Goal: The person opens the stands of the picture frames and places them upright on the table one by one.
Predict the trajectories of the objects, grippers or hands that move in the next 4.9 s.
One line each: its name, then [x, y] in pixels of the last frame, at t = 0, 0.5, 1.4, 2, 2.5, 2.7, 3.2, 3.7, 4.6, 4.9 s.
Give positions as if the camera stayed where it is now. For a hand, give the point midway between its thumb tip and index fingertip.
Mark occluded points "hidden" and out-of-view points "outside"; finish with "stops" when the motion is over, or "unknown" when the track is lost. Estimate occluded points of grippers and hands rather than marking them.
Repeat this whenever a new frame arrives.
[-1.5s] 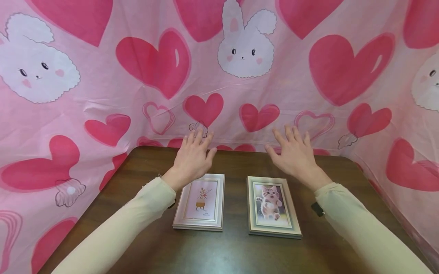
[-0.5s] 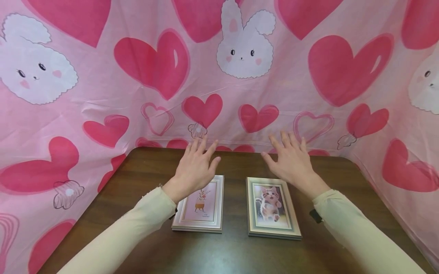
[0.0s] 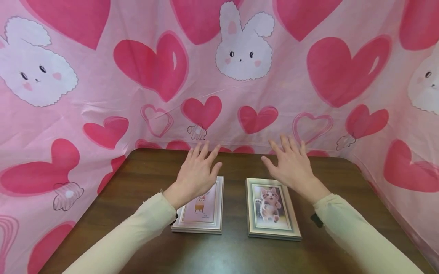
left hand: [220, 155] [223, 159] [230, 165] [234, 169] [238, 174] [239, 175] [242, 178] [245, 181] [249, 190] [249, 195]
right hand: [267, 149] [267, 154] [267, 163] [269, 170] [271, 177] [273, 179] [276, 186] [279, 191] [284, 190] [288, 194]

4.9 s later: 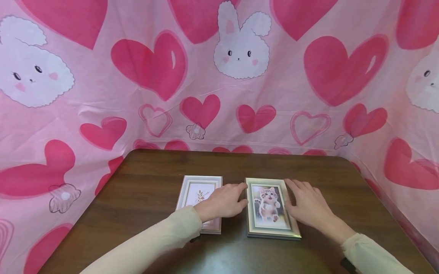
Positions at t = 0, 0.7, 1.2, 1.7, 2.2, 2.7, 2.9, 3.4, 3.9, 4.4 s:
left hand: [248, 195] [251, 206] stops
right hand: [287, 193] [287, 206] [289, 210] stops

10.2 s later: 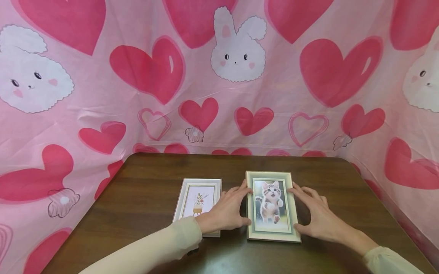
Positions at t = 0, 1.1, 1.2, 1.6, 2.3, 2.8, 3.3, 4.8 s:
left hand: [253, 209] [254, 209] [254, 210] [254, 210] [254, 208] [254, 208] [255, 206] [250, 191]

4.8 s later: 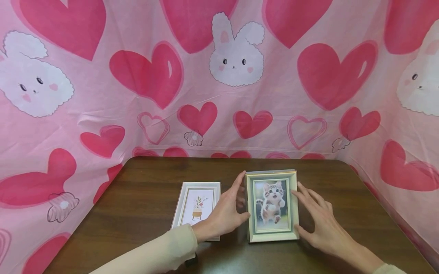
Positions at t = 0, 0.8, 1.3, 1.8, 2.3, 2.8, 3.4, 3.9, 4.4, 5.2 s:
gold picture frame with kitten photo: [273, 205] [274, 207] [275, 207] [275, 207] [276, 208] [276, 208] [277, 208] [278, 209] [280, 210] [282, 213]
left hand: [249, 194] [250, 197] [252, 199] [252, 200] [253, 202] [254, 204] [255, 208] [257, 212] [260, 217] [265, 225]
right hand: [295, 212] [299, 204] stops

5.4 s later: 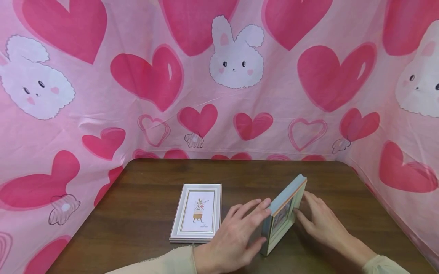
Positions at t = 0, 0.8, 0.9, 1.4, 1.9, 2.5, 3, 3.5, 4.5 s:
left hand: [268, 228] [276, 232] [276, 233] [266, 204] [277, 214] [279, 218] [279, 216] [280, 215] [279, 207]

